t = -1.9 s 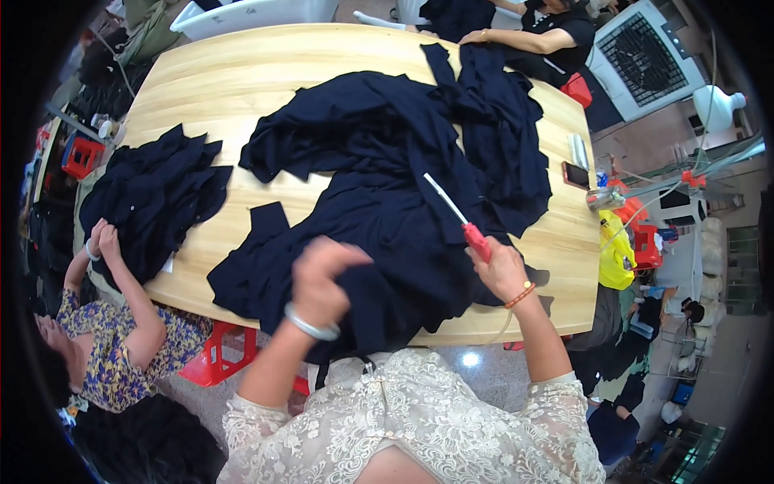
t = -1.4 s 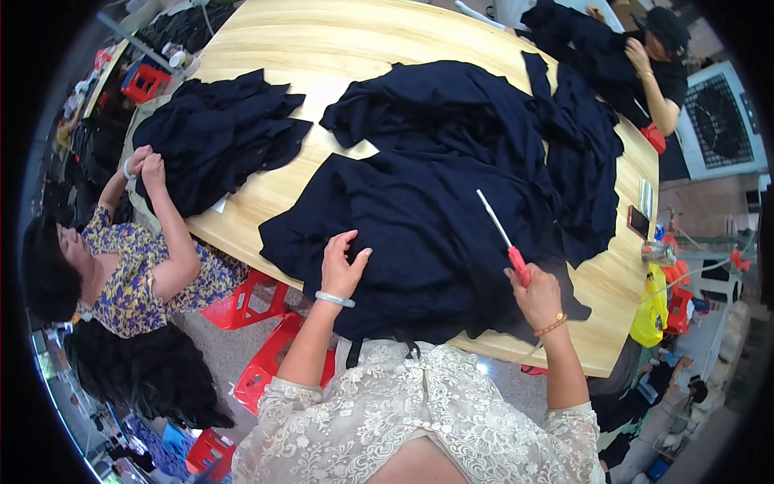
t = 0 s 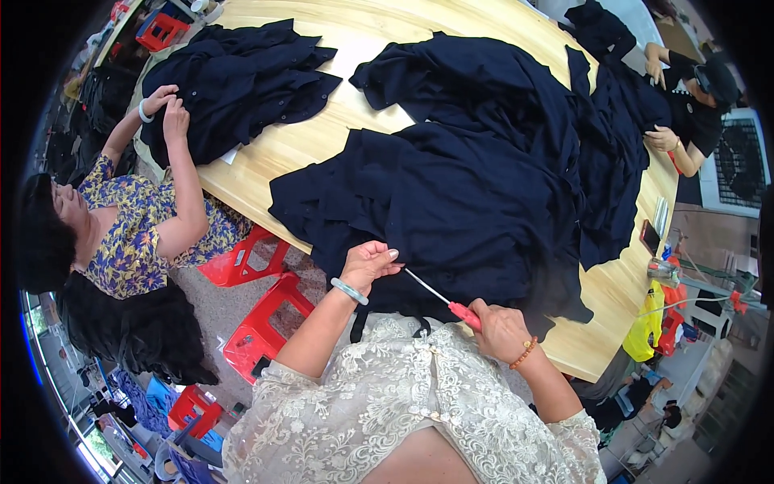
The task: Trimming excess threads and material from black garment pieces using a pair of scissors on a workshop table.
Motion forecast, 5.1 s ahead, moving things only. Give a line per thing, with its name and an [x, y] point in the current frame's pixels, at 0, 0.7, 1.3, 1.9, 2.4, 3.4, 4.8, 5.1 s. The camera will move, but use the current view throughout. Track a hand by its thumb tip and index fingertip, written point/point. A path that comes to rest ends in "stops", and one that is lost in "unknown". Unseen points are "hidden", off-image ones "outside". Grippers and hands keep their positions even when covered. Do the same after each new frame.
red-handled tool with metal shaft: [455, 309] [454, 299] [453, 274] [442, 274] [470, 220] [485, 294] [468, 240] [488, 278]
left hand: [396, 252]/[391, 251] [394, 248]/[394, 247] [394, 216]/[395, 216] [389, 217]/[392, 223] [367, 235]/[376, 215] [409, 260]/[407, 254] [417, 264]/[412, 257] [417, 258]/[413, 254]
right hand: [477, 325]/[477, 312] [466, 318]/[469, 305] [465, 293]/[470, 282] [460, 293]/[468, 282] [481, 246]/[481, 227] [494, 310]/[499, 297] [469, 260]/[475, 251] [493, 295]/[497, 284]

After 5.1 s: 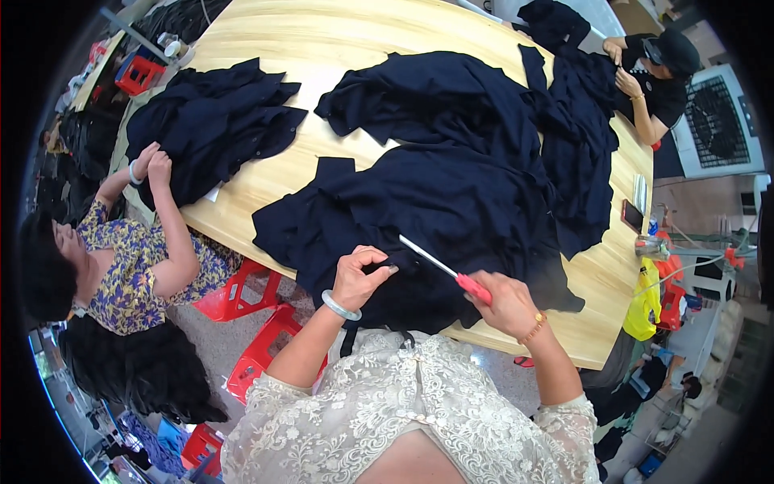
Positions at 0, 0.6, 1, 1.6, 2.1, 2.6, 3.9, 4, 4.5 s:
red-handled tool with metal shaft: [463, 281] [458, 311] [450, 311] [452, 255] [526, 116] [445, 277] [501, 213] [505, 212] [451, 152]
dark buttoned garment: [435, 230] [435, 229] [434, 225] [444, 204] [463, 54] [447, 86] stops
dark buttoned garment: hidden hidden hidden hidden [412, 244] [412, 244] [436, 220] stops
left hand: [392, 271]/[388, 267] [385, 273]/[381, 269] [384, 269]/[381, 267] [314, 221]/[300, 216] [299, 76]/[287, 59] [325, 281]/[316, 273] [400, 295]/[398, 285] [401, 300]/[399, 289] [405, 327]/[400, 307]
right hand: [470, 296]/[472, 286] [476, 328]/[477, 317] [465, 330]/[469, 318] [452, 266]/[455, 245] [534, 140]/[531, 112] [448, 317]/[462, 288] [493, 242]/[507, 241] [494, 241]/[508, 238] [444, 197]/[456, 174]

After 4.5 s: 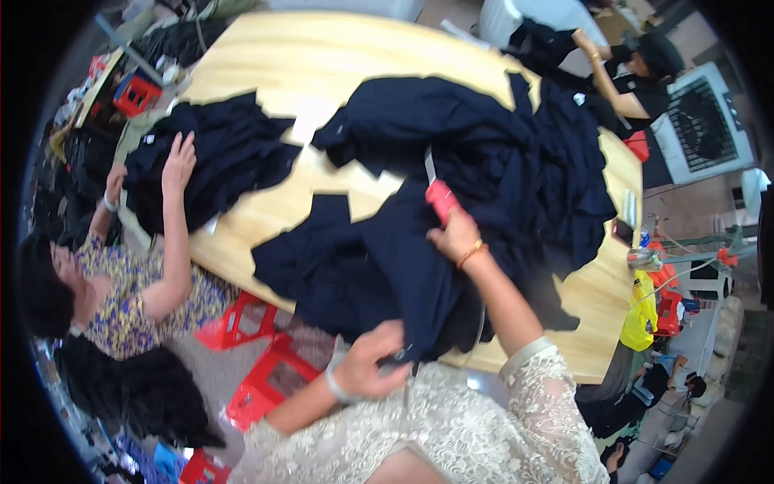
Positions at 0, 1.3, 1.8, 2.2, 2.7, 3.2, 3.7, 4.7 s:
red-handled tool with metal shaft: [435, 189] [490, 253] [479, 283] [459, 332] [452, 340] [444, 347] [435, 357] [442, 339]
dark buttoned garment: [423, 260] [413, 271] [425, 272] [428, 270] [434, 272] [430, 272] [428, 272] [436, 270]
left hand: [403, 366]/[397, 349] [321, 284]/[329, 269] [381, 319]/[375, 309] [387, 313]/[385, 310] [384, 314]/[376, 312] [380, 350]/[377, 344] [368, 346]/[365, 344] [366, 285]/[363, 296]
right hand: [431, 234]/[442, 210] [488, 302]/[491, 277] [491, 309]/[498, 299] [473, 343]/[477, 328] [462, 358]/[471, 345] [462, 358]/[462, 345] [456, 366]/[457, 353] [457, 353]/[464, 344]

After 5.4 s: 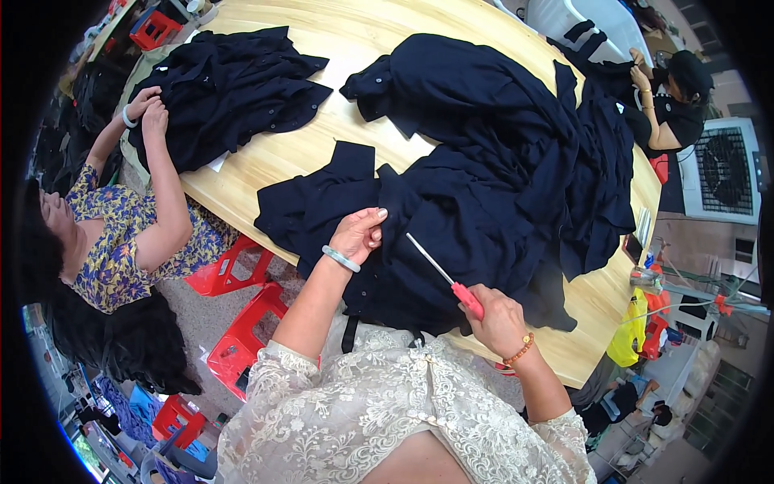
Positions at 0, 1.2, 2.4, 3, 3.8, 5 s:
red-handled tool with metal shaft: [458, 289] [446, 340] [511, 242] [474, 217] [499, 280] [423, 309]
dark buttoned garment: [460, 236] [450, 238] [479, 88] stops
dark buttoned garment: hidden hidden [419, 230] [402, 239] [426, 247] [431, 247]
left hand: [384, 210]/[381, 215] [317, 234]/[317, 193] [325, 241]/[319, 226] [314, 219]/[304, 203] [357, 258]/[359, 260] [356, 247]/[353, 247]
right hand: [465, 306]/[470, 296] [464, 353]/[461, 341] [500, 258]/[506, 268] [469, 259]/[484, 237] [504, 304]/[513, 294] [441, 327]/[443, 305]

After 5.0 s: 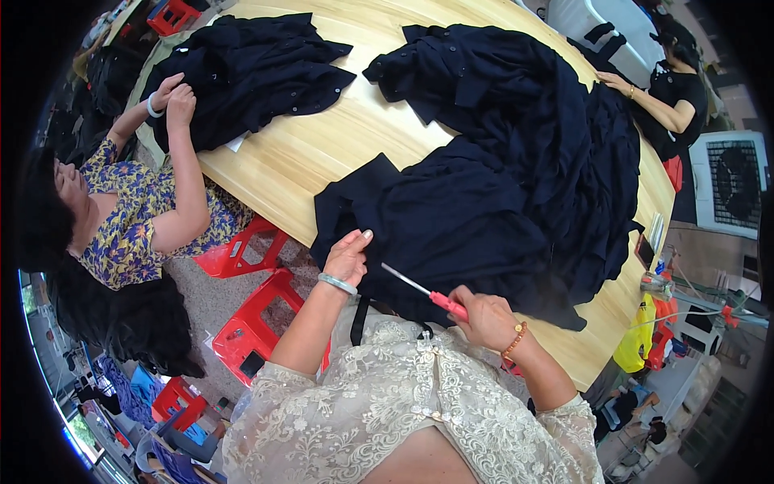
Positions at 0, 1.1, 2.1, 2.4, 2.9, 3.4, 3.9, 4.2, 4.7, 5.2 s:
red-handled tool with metal shaft: [437, 298] [484, 250] [436, 258] [441, 257] [444, 251] [435, 237] [433, 214] [475, 203] [486, 209] [473, 281]
dark buttoned garment: [447, 236] [431, 232] [442, 226] [445, 227] [443, 231] [449, 221] [471, 218] [446, 228] [446, 229] [466, 230]
left hand: [372, 232]/[370, 232] [367, 201]/[370, 183] [374, 217]/[375, 213] [377, 208]/[373, 197] [387, 207]/[380, 205] [385, 208]/[374, 207] [391, 233]/[391, 222] [394, 238]/[397, 225] [405, 242]/[405, 231] [403, 233]/[401, 226]
right hand: [454, 317]/[457, 295] [489, 272]/[495, 247] [453, 280]/[455, 263] [456, 277]/[457, 261] [459, 273]/[464, 261] [442, 263]/[447, 236] [433, 236]/[441, 228] [470, 221]/[477, 213] [484, 231]/[490, 218] [479, 302]/[489, 290]

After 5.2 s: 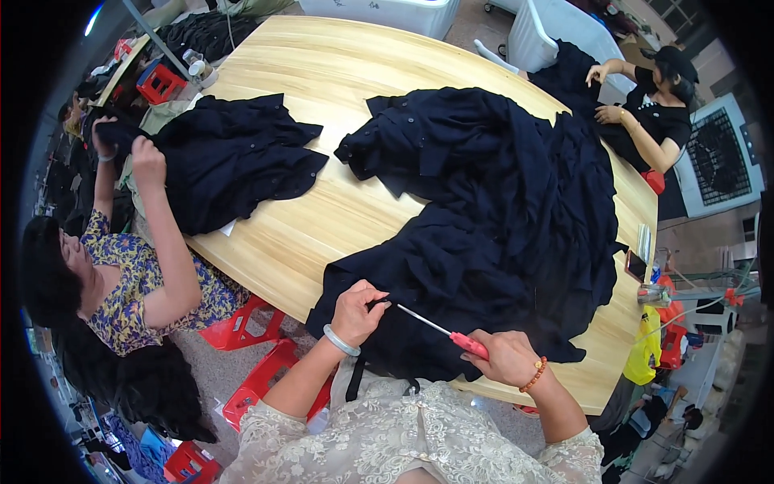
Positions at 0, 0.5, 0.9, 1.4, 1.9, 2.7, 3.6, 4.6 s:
red-handled tool with metal shaft: [457, 339] [446, 345] [419, 332] [550, 160] [440, 328] [512, 267] [494, 283] [530, 246]
dark buttoned garment: [447, 290] [449, 289] [452, 283] [481, 73] [463, 86] stops
dark buttoned garment: hidden hidden hidden [429, 293] [429, 293] [434, 288] [443, 286] [426, 277]
left hand: [386, 303]/[384, 297] [381, 306]/[380, 300] [356, 299]/[350, 287] [320, 76]/[308, 63] [345, 301]/[340, 294] [374, 307]/[370, 273] [393, 311]/[404, 302] [354, 329]/[343, 320]
right hand: [465, 357]/[475, 344] [458, 363]/[466, 351] [424, 348]/[423, 326] [558, 186]/[559, 165] [442, 357]/[456, 342] [496, 305]/[513, 291] [485, 316]/[495, 305] [518, 291]/[527, 269]

